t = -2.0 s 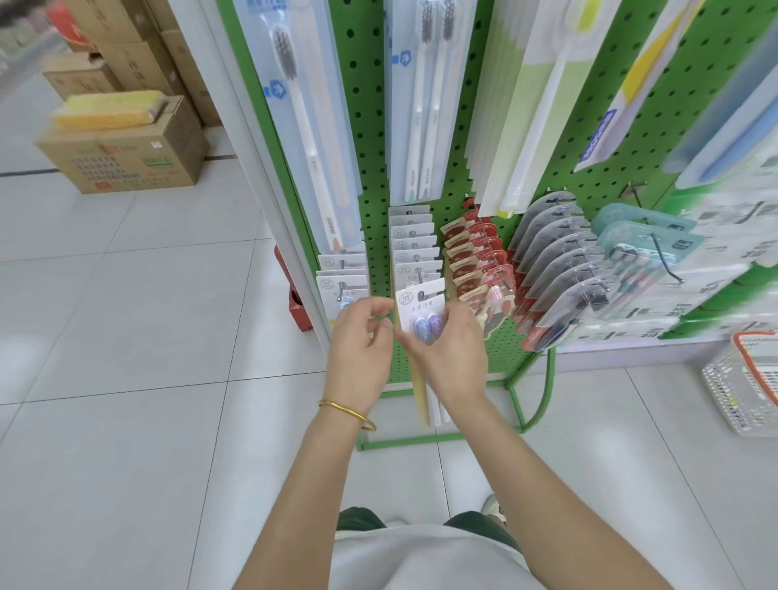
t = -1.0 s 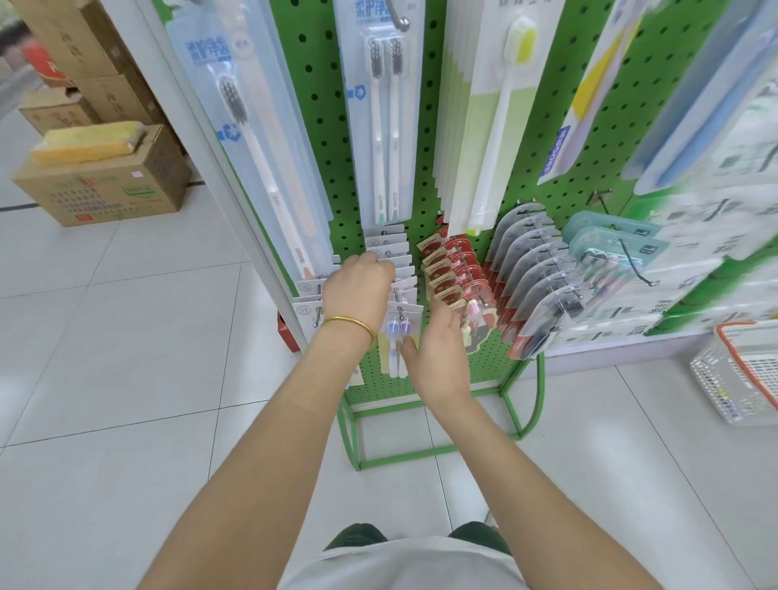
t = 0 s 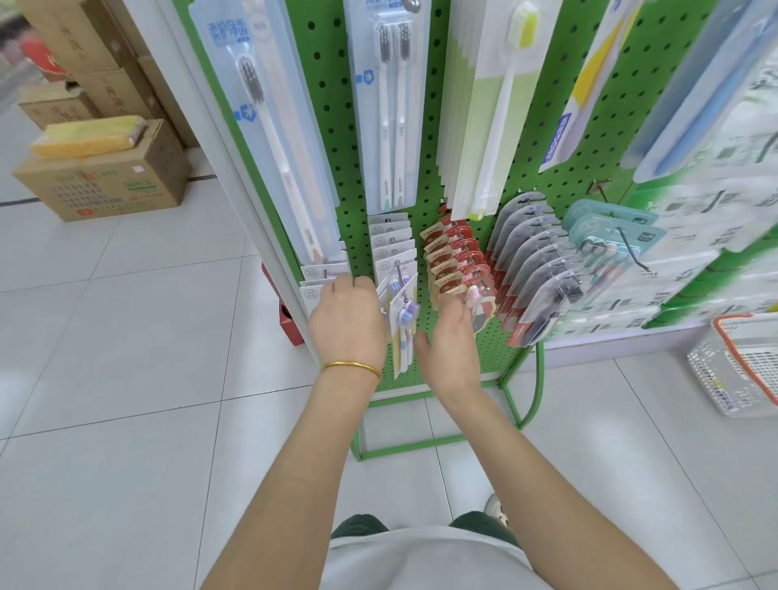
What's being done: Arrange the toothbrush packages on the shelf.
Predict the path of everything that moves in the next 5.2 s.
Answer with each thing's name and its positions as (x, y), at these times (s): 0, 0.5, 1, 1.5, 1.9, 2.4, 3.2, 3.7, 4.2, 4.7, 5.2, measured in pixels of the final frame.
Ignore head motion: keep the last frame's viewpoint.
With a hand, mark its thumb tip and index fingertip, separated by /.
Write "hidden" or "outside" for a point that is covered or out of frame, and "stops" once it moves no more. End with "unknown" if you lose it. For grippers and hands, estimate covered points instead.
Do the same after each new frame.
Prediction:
orange and grey toothbrush twin pack: hidden (381, 389) (490, 444) (503, 413) (518, 364) (501, 370) (477, 422) (426, 371) (408, 333) (407, 312) (404, 322)
left hand: (350, 301)/(356, 287) (346, 335)/(352, 340) (417, 335)/(418, 328) (519, 398)/(462, 340) (549, 479)/(488, 366) (503, 422)/(506, 405) (453, 327)/(454, 310) (371, 309)/(384, 284) (360, 297)/(380, 279) (368, 284)/(382, 253) (363, 269)/(385, 256)
right hand: (425, 331)/(442, 298) (425, 340)/(424, 317) (476, 381)/(475, 397) (504, 352)/(514, 368) (525, 317)/(519, 324) (510, 329)/(507, 323) (482, 376)/(430, 359) (401, 351)/(437, 322) (380, 337)/(426, 321) (379, 322)/(420, 308) (392, 323)/(433, 293)

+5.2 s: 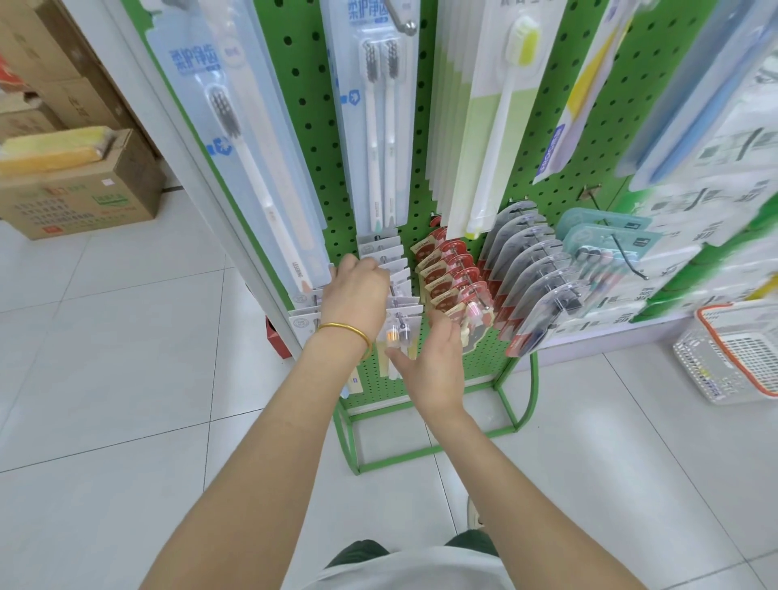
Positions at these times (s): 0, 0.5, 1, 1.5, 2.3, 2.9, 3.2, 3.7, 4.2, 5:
blue and purple toothbrush twin pack: hidden hidden hidden (387, 469) (579, 536) (602, 439) (588, 434) (572, 481) (564, 551) (440, 420)
left hand: (355, 293)/(378, 276) (352, 305)/(370, 284) (357, 348)/(364, 328) (351, 375)/(364, 363) (494, 378)/(438, 340) (574, 512)/(524, 393) (542, 494)/(518, 386) (524, 399)/(527, 391) (470, 371)/(470, 361) (390, 316)/(384, 285)
right hand: (389, 346)/(429, 311) (389, 352)/(431, 313) (404, 363)/(431, 319) (431, 377)/(419, 358) (504, 387)/(507, 403) (565, 336)/(561, 342) (566, 331)/(539, 343) (518, 378)/(524, 373) (503, 434)/(460, 414) (424, 377)/(418, 350)

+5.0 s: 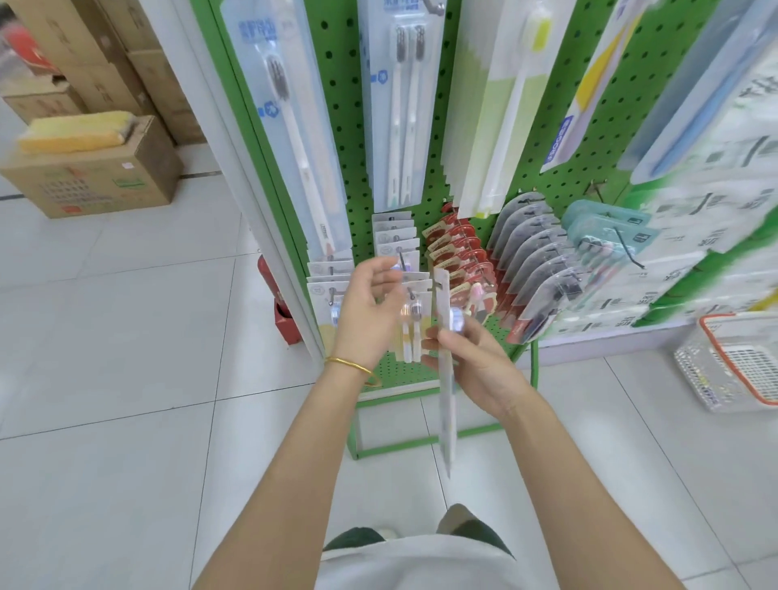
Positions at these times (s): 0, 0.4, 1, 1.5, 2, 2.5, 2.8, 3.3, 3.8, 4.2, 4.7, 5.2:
blue and purple toothbrush twin pack: (445, 362) (416, 343) (409, 309) (409, 309) (412, 318) stops
blue and purple toothbrush twin pack: hidden hidden hidden hidden hidden hidden hidden (411, 376) (472, 429) (496, 393) (515, 355) (487, 406)
left hand: (402, 284)/(398, 256) (374, 278)/(388, 257) (368, 271)/(385, 244) (364, 266)/(387, 253) (364, 273)/(381, 258) (372, 303)/(373, 276) (382, 323)/(377, 298) (390, 371)/(387, 343) (420, 330)/(419, 321) (513, 384)/(469, 320) (512, 455)/(486, 363) (473, 357)/(464, 350)
right hand: (431, 337)/(426, 320) (385, 340)/(427, 320) (381, 318)/(418, 307) (383, 320)/(422, 302) (386, 324)/(429, 291) (389, 336)/(444, 290) (394, 346)/(450, 290) (444, 373)/(461, 335) (459, 357)/(452, 379) (505, 327)/(494, 331) (544, 297)/(504, 304) (482, 360)/(482, 353)

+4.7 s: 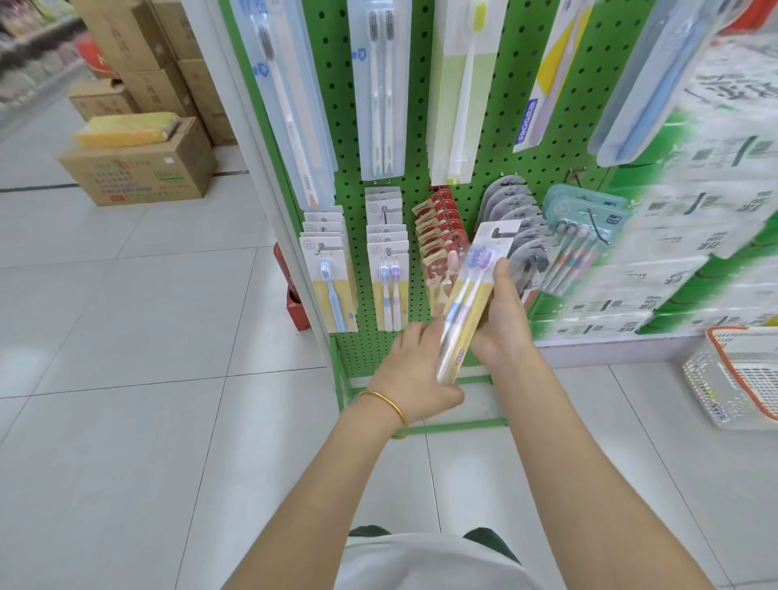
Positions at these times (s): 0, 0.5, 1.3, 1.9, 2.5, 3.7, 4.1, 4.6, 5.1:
blue and purple toothbrush twin pack: (469, 302) (442, 341) (382, 275) (374, 275) (378, 252) (387, 265) stops
left hand: (459, 388)/(446, 310) (430, 298)/(425, 294) (369, 228)/(379, 209) (353, 225)/(364, 204) (348, 224)/(365, 208) (354, 219)/(373, 207) (346, 234)/(360, 225) (356, 260)/(362, 246) (353, 300)/(364, 275)
right hand: (496, 250)/(469, 264) (440, 305)/(440, 298) (390, 278)/(398, 272) (372, 290)/(407, 278) (372, 275)/(402, 266) (374, 284)/(422, 258) (370, 288)/(422, 261) (376, 300)/(427, 262) (385, 327)/(410, 291)

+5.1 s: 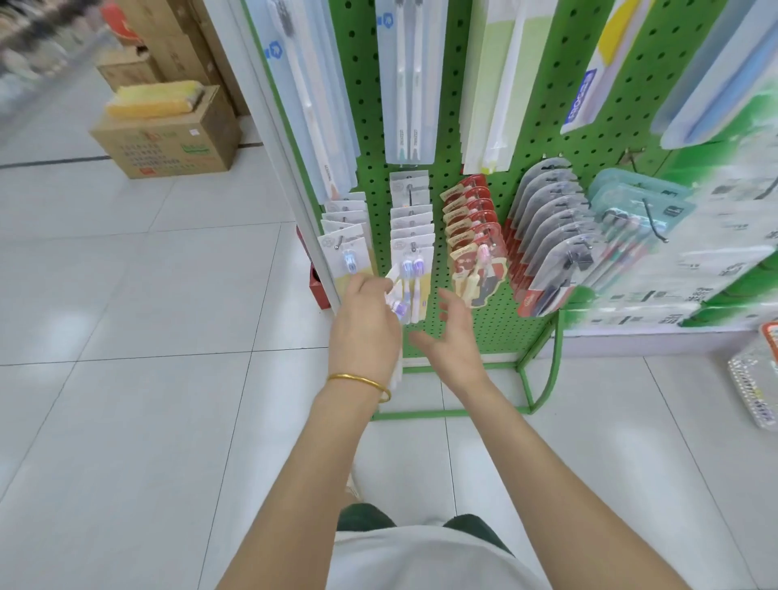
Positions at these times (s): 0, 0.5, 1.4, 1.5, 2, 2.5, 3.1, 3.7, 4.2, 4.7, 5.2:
blue and purple toothbrush twin pack: (396, 319) (445, 360) (511, 309) (505, 305) (460, 345) (431, 353) (421, 315) (412, 288) (415, 260) (413, 275) (413, 275)
left hand: (374, 303)/(386, 276) (403, 256)/(412, 242) (501, 402)/(480, 306) (488, 397)/(483, 305) (467, 326)/(470, 312) (425, 270)/(426, 260) (381, 242)/(390, 215) (373, 238)/(386, 214) (377, 230)/(391, 215) (382, 211)/(399, 193) (387, 206)/(401, 193)
right hand: (408, 328)/(436, 289) (444, 303)/(444, 313) (539, 270)/(530, 276) (536, 268)/(520, 273) (475, 313)/(473, 308) (442, 321)/(413, 323) (405, 296)/(437, 282) (392, 290)/(436, 278) (392, 271)/(426, 264) (408, 284)/(444, 257) (410, 290)/(447, 256)

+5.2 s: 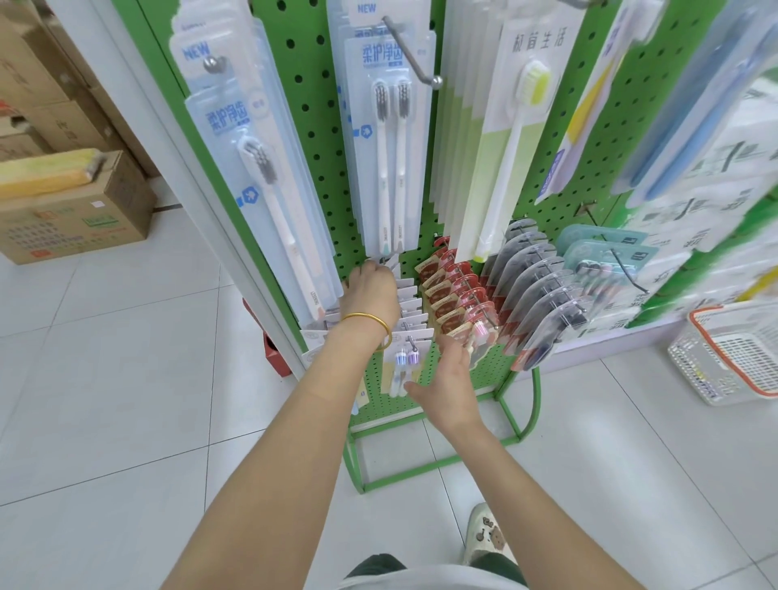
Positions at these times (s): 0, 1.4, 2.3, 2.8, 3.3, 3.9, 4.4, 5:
orange and grey toothbrush twin pack: hidden hidden (384, 377) (473, 479) (522, 445) (523, 408) (495, 441) (495, 503)
left hand: (368, 298)/(378, 278) (358, 323)/(363, 296) (386, 425)/(391, 403) (406, 419)/(417, 405) (533, 425)/(493, 365) (521, 518)/(490, 414) (505, 442)/(497, 425) (475, 402)/(477, 390)
right hand: (407, 381)/(439, 335) (402, 389)/(443, 344) (428, 414)/(452, 360) (472, 433)/(462, 446) (526, 389)/(526, 396) (545, 369)/(520, 370) (509, 407)/(509, 411) (515, 461)/(446, 438)

